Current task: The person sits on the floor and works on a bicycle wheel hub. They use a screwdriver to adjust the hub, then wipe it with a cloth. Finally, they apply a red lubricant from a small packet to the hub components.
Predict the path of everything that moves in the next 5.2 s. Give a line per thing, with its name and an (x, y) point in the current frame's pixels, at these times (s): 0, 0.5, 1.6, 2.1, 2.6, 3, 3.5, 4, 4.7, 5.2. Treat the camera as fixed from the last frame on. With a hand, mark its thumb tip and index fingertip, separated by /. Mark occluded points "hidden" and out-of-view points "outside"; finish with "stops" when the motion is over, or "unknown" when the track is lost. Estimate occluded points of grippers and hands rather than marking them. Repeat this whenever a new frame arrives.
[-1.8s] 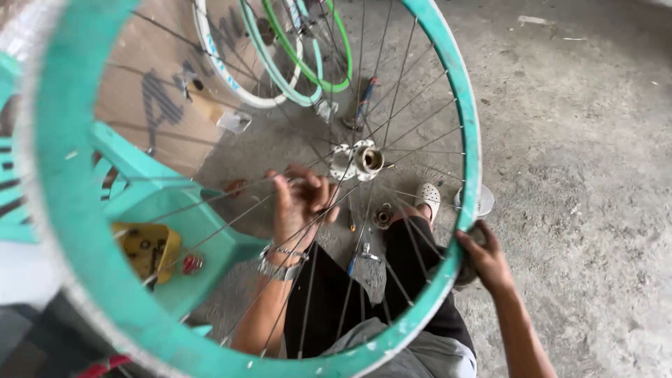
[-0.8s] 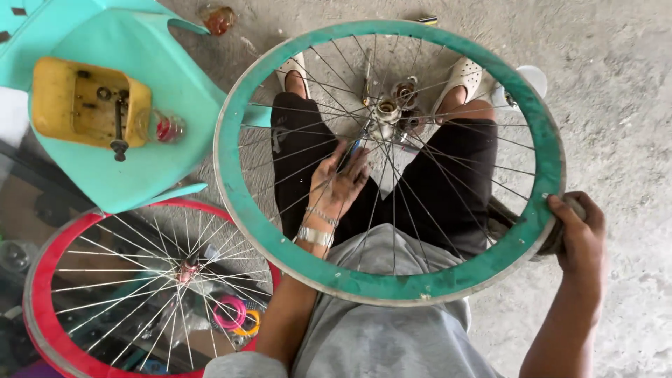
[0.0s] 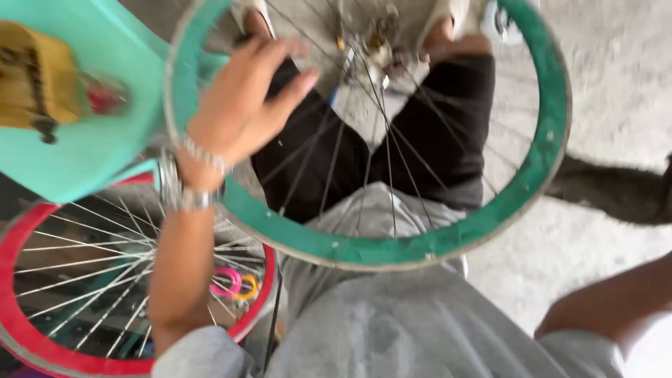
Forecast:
teal bicycle wheel: (370, 94) (364, 90) (362, 100) (363, 100) (374, 101) (370, 102) (369, 102) (378, 101) (356, 107) (364, 118)
dirty grey-brown cloth: (529, 138) (510, 90) (474, 80) (483, 96) (500, 87) (462, 85) (477, 86) (490, 87) (507, 70) (494, 104)
left hand: (311, 80)/(302, 55) (360, 102)/(345, 34) (357, 107)/(347, 54) (359, 106)/(348, 53) (360, 107)/(349, 54) (360, 103)/(352, 55) (360, 107)/(351, 52) (364, 106)/(354, 53) (252, 134)/(241, 100) (193, 136)/(191, 125)

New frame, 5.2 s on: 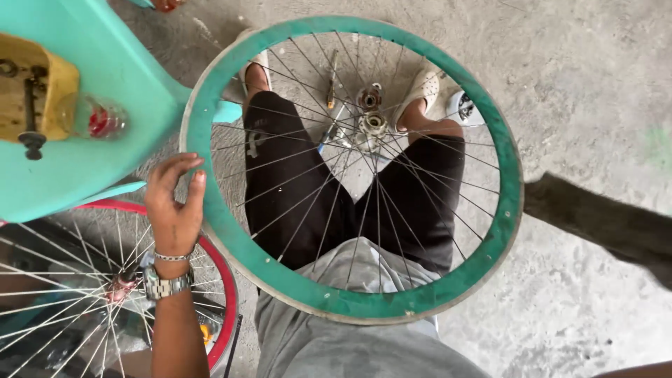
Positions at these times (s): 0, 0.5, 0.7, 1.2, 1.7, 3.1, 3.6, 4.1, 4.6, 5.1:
dirty grey-brown cloth: (468, 178) (460, 204) stops
red grease packet: (101, 120) (101, 120) (104, 122) (89, 112) (88, 108) (341, 167) (352, 171) (349, 187) (346, 185) (342, 188)
clear plastic cup: (94, 118) (94, 118) (94, 118) (90, 98) (97, 117) (84, 121) stops
left hand: (202, 175)/(201, 165) (85, 132)/(80, 126) (95, 112)/(88, 118) (69, 110)/(70, 110) (69, 103)/(66, 104) (301, 141)/(307, 144) (305, 150)/(312, 152) (327, 153)/(339, 156) (326, 147)/(337, 151) (322, 158)/(335, 163)

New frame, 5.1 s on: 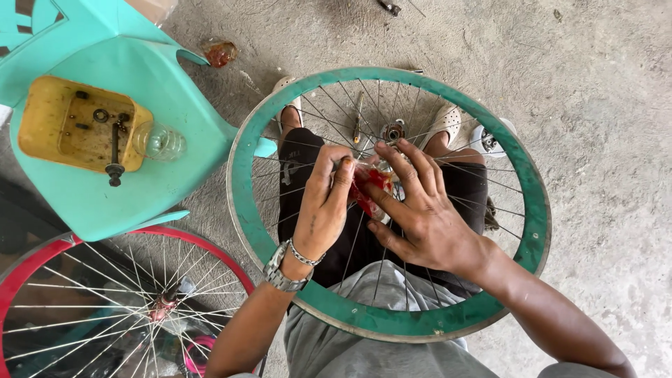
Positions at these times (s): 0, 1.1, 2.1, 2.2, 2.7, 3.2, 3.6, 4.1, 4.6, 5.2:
red grease packet: (371, 188) (341, 189) (271, 205) (273, 207) (275, 214) (276, 216) (275, 215) (275, 218) (285, 220) (286, 220)
left hand: (354, 160)/(365, 165) (311, 167)/(322, 164) (234, 194)/(241, 193) (238, 198)/(244, 199) (239, 210)/(241, 210) (242, 211)/(246, 210) (243, 209)/(247, 209) (244, 212)/(249, 213) (256, 212)/(261, 213) (259, 211)/(266, 212)
right hand: (366, 222)/(366, 189) (410, 219)/(386, 190) (412, 170)/(395, 149) (410, 172)/(394, 149) (424, 169)/(407, 153) (429, 182)/(403, 151) (407, 187)/(402, 150) (426, 177)/(401, 156) (428, 175)/(396, 154) (429, 164)/(408, 156)

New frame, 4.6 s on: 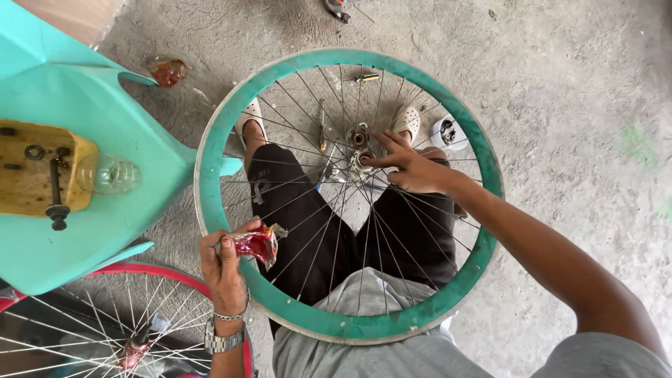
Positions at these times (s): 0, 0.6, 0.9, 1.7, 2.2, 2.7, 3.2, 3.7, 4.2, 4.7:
right hand: (394, 178)/(360, 162) (393, 168)/(372, 162) (412, 155)/(366, 160) (381, 166)/(370, 155) (392, 158)/(372, 149) (390, 177)/(370, 159) (397, 180)/(374, 157) (399, 173)/(374, 159) (402, 176)/(361, 151) (393, 182)/(371, 153)

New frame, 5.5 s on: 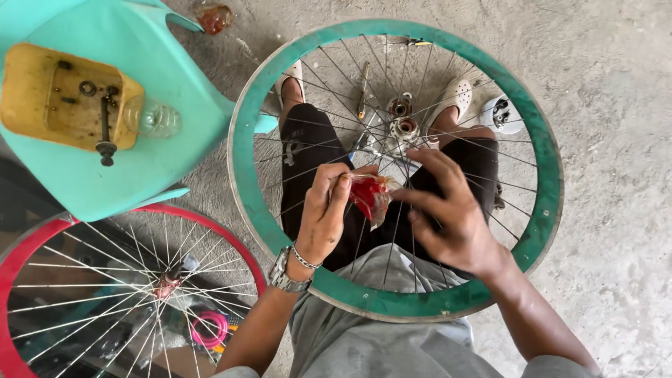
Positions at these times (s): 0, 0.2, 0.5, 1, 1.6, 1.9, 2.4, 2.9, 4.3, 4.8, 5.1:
red grease packet: (370, 195) (372, 191) (372, 189) (363, 182) (364, 185) (362, 185) (376, 189) (346, 192) (277, 145) (374, 182) (387, 185)
left hand: (345, 179)/(352, 176) (358, 174)/(368, 169) (352, 174)/(363, 171) (334, 173)/(342, 170) (331, 166)/(340, 167) (319, 166)/(325, 167) (316, 179)/(325, 175) (298, 172)/(308, 172) (217, 122)/(234, 123) (332, 159)/(343, 159) (366, 169)/(363, 153)
right hand: (411, 213)/(392, 192) (394, 215)/(379, 194) (387, 218)/(374, 191) (379, 221)/(373, 190) (388, 229)/(371, 202) (399, 241)/(384, 213) (443, 238)/(420, 204) (444, 237)/(427, 208) (396, 219)/(384, 187) (402, 242)/(390, 221) (402, 232)/(394, 203)

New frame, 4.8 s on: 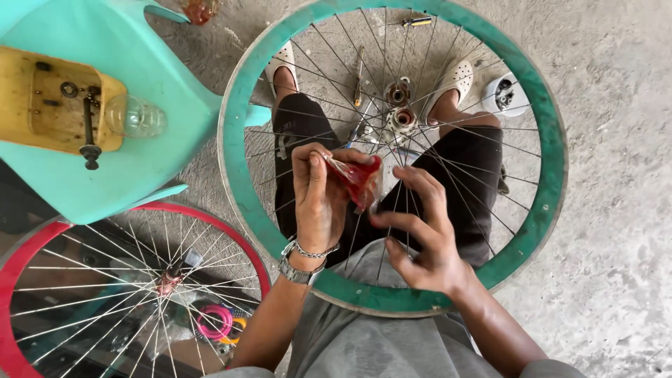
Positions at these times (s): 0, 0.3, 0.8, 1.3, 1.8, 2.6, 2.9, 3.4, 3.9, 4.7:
teal bicycle wheel: (394, 149) (394, 149) (394, 149) (394, 149) (394, 149) (394, 149) (394, 149) (394, 149) (394, 149) (393, 165)
red grease packet: (359, 178) (372, 181) (375, 180) (371, 182) (369, 188) (172, 166) (95, 124) (123, 111) (128, 119) (128, 119)
left hand: (312, 156)/(324, 155) (347, 166)/(345, 148) (358, 182)/(348, 127) (354, 182)/(339, 125) (347, 186)/(332, 129) (142, 169)/(149, 148) (72, 115)/(61, 116) (81, 92)/(68, 87) (104, 111)/(85, 107) (431, 174)/(465, 114)
right hand: (388, 242)/(375, 221) (387, 231)/(378, 201) (377, 216)/(366, 180) (375, 220)/(362, 187) (394, 227)/(371, 209) (436, 210)/(419, 188) (438, 208)/(423, 186) (442, 206)/(428, 185) (450, 206)/(437, 185) (629, 250)/(636, 225)

